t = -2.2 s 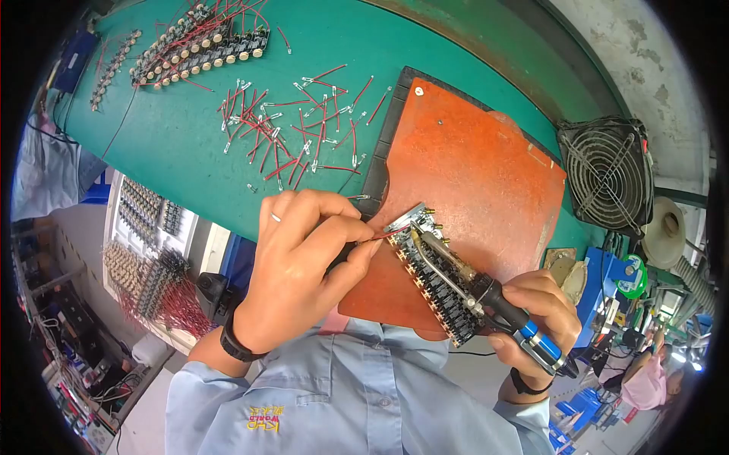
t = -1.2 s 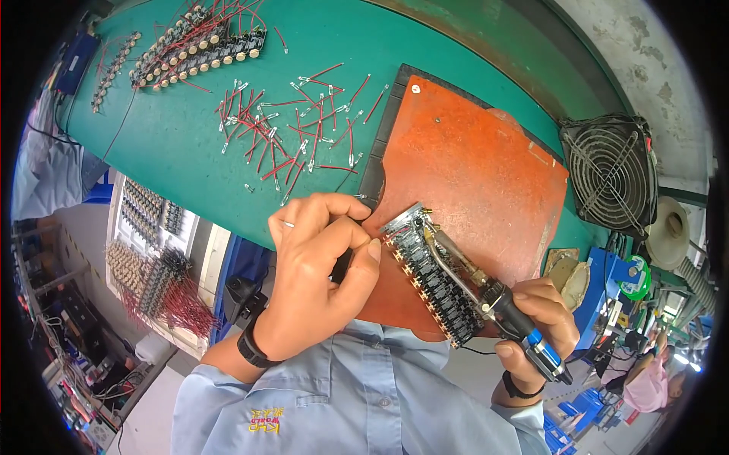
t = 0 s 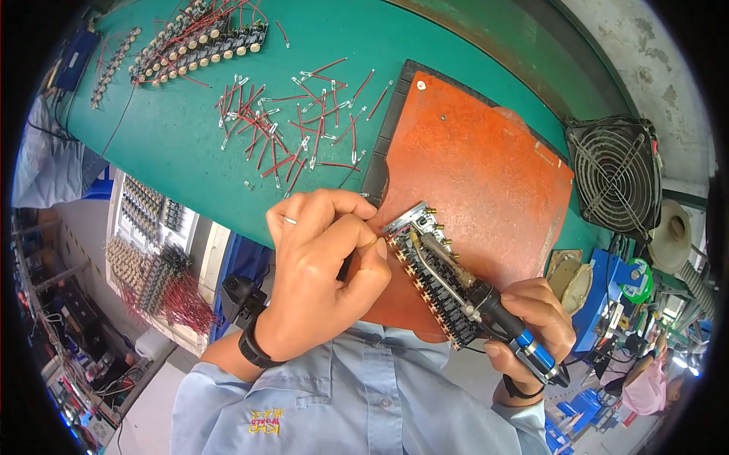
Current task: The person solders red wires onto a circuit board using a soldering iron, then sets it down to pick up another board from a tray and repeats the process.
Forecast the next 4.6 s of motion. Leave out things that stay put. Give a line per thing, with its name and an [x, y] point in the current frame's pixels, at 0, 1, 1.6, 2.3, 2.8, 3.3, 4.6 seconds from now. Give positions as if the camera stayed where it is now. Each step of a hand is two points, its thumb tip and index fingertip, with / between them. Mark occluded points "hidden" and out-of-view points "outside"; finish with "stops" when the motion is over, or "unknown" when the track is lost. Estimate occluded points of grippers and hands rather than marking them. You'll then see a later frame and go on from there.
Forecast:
soldering iron with black and blue handle: [487, 305] [525, 290] [520, 293] [498, 298] [515, 294] [538, 296] [543, 289]
thin dark wire with LED: [346, 184] hidden [347, 195] [330, 222] [351, 236] [118, 131] hidden
left hand: [366, 250]/[359, 253] [399, 269]/[400, 201] [320, 207]/[317, 198] [313, 201]/[316, 189] [320, 206]/[333, 212] [99, 125]/[110, 121] [75, 109]/[72, 111]
right hand: [477, 353]/[507, 300] [518, 343]/[541, 292] [515, 353]/[532, 287] [482, 345]/[508, 294] [507, 347]/[523, 284] [530, 337]/[548, 276] [536, 322]/[555, 268]

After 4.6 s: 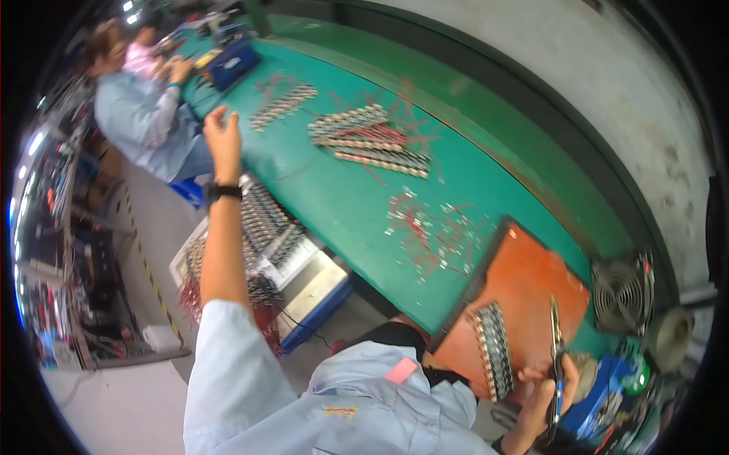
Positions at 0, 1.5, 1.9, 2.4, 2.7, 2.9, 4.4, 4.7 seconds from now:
soldering iron with black and blue handle: [558, 364] [539, 363] [537, 355] [550, 360] [539, 363] [538, 361] [518, 381] [518, 377]
short red wire with LED: hidden [505, 368] [513, 380] [514, 376] [512, 373] [511, 377] [482, 322] [480, 322]
left hand: [231, 115]/[225, 113] [487, 363]/[483, 360] [499, 381]/[496, 378] [497, 373]/[492, 371] [495, 375]/[488, 373] [495, 376]/[488, 375] [466, 327]/[457, 325] unknown
right hand: [552, 381]/[567, 353] [519, 395]/[539, 364] [510, 380]/[538, 357] [516, 386]/[546, 365] [513, 391]/[540, 367] [512, 391]/[540, 366] [508, 406]/[531, 381] [508, 402]/[530, 377]

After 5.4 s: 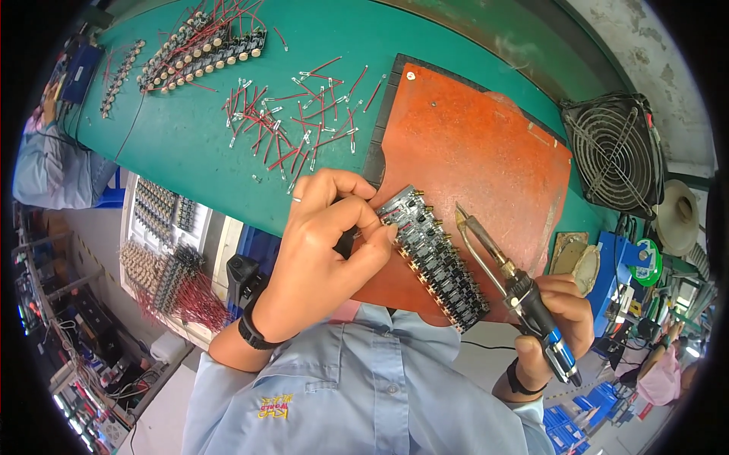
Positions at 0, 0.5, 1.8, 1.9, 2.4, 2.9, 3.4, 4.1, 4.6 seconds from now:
soldering iron with black and blue handle: [522, 295] [525, 289] [501, 262] [501, 262] [509, 271] [510, 274] [515, 314] [494, 309] [496, 310]
short red wire with LED: [300, 172] [300, 172] [451, 311] [451, 311] [448, 301] [417, 290] [405, 234] [406, 241] [409, 241]
right hand: [501, 346]/[539, 301] [517, 332]/[540, 288] [474, 308]/[503, 264] [472, 309]/[503, 267] [479, 317]/[514, 276] [479, 326]/[514, 276] [498, 354]/[532, 311] [484, 341]/[512, 305] [485, 350]/[518, 304]

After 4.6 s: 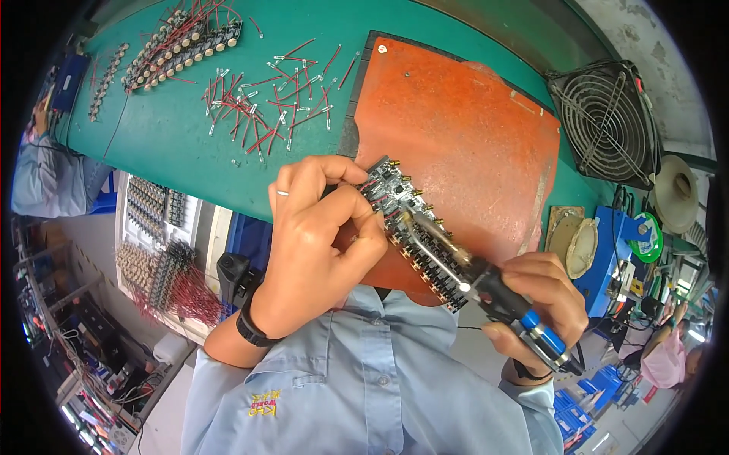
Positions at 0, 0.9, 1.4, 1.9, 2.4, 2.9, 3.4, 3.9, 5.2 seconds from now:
soldering iron with black and blue handle: [486, 284] [525, 271] [525, 267] [524, 267] [485, 237] [518, 240] [498, 235] [526, 276] [495, 297]
short red wire with LED: [391, 214] [373, 205] stops
short red wire with LED: [311, 116] [311, 116] [312, 112] [310, 123] [443, 287] [453, 279] [447, 285] [402, 217] [410, 225]
left hand: [368, 225]/[361, 229] [395, 230]/[382, 179] [307, 122]/[302, 116] [318, 136]/[316, 130] [420, 270]/[418, 257] [424, 274]/[419, 272] [417, 284]/[407, 285] [384, 226]/[375, 228] [378, 227]/[372, 228]
right hand: [478, 328]/[510, 277] [521, 315]/[542, 264] [521, 305]/[541, 259] [520, 306]/[540, 258] [451, 292]/[480, 244] [472, 290]/[511, 247] [466, 294]/[500, 247] [514, 321]/[548, 274] [483, 342]/[516, 292]

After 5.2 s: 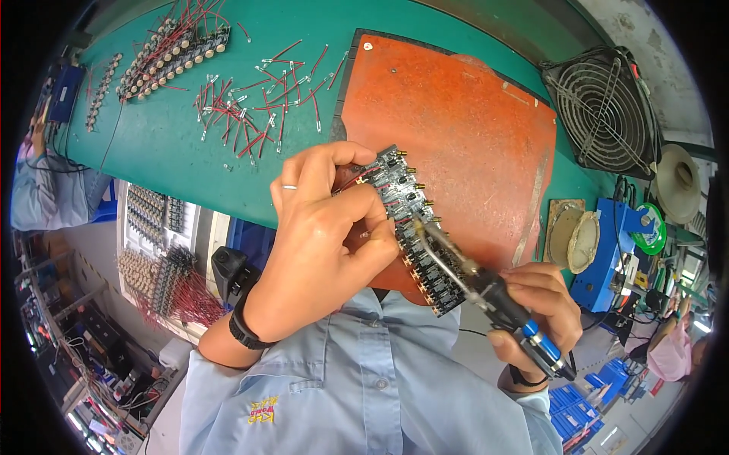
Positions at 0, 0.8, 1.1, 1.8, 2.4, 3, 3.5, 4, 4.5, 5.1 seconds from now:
soldering iron with black and blue handle: [492, 295] [488, 294] [514, 290] [516, 276] [525, 248] [513, 242] [517, 281] [496, 281] [495, 280] [506, 282]
short red wire with LED: [400, 224] [398, 225] [397, 226] [376, 222] [376, 222] [374, 215] [400, 203] [403, 202] stops
left hand: [371, 227]/[364, 229] [374, 226]/[364, 228] [373, 226]/[366, 228] [401, 254]/[391, 167] [371, 239]/[357, 194] [364, 226]/[358, 212] [374, 221]/[380, 208] unknown
right hand: [481, 342]/[514, 290] [478, 333]/[507, 287] [493, 332]/[528, 287] [503, 315]/[531, 272] [523, 290]/[538, 245] [500, 287]/[527, 241] [505, 322]/[538, 269] [487, 321]/[514, 275] [486, 319]/[511, 274] [495, 322]/[523, 276]

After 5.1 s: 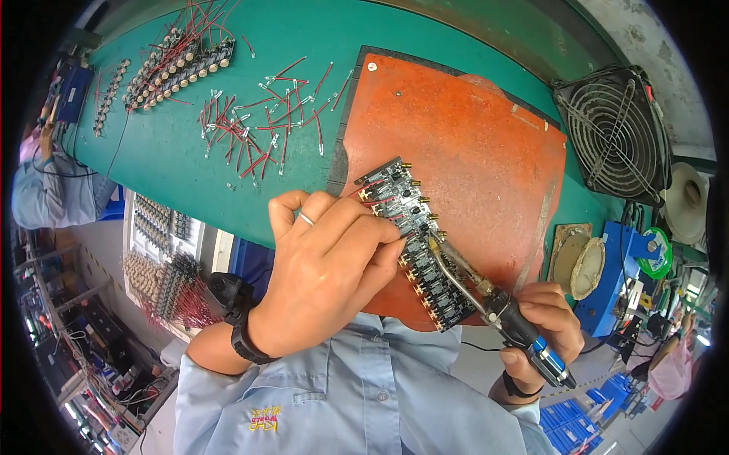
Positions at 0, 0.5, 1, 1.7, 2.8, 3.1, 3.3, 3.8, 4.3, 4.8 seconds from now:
soldering iron with black and blue handle: [505, 312] [494, 313] [493, 310] [502, 313] hidden hidden [488, 310] [502, 311] [513, 305] [533, 286]
short red wire with LED: [407, 235] [410, 235] [411, 234] [411, 234] [412, 233] [412, 233] [412, 233] [412, 233] [390, 230] [389, 239]

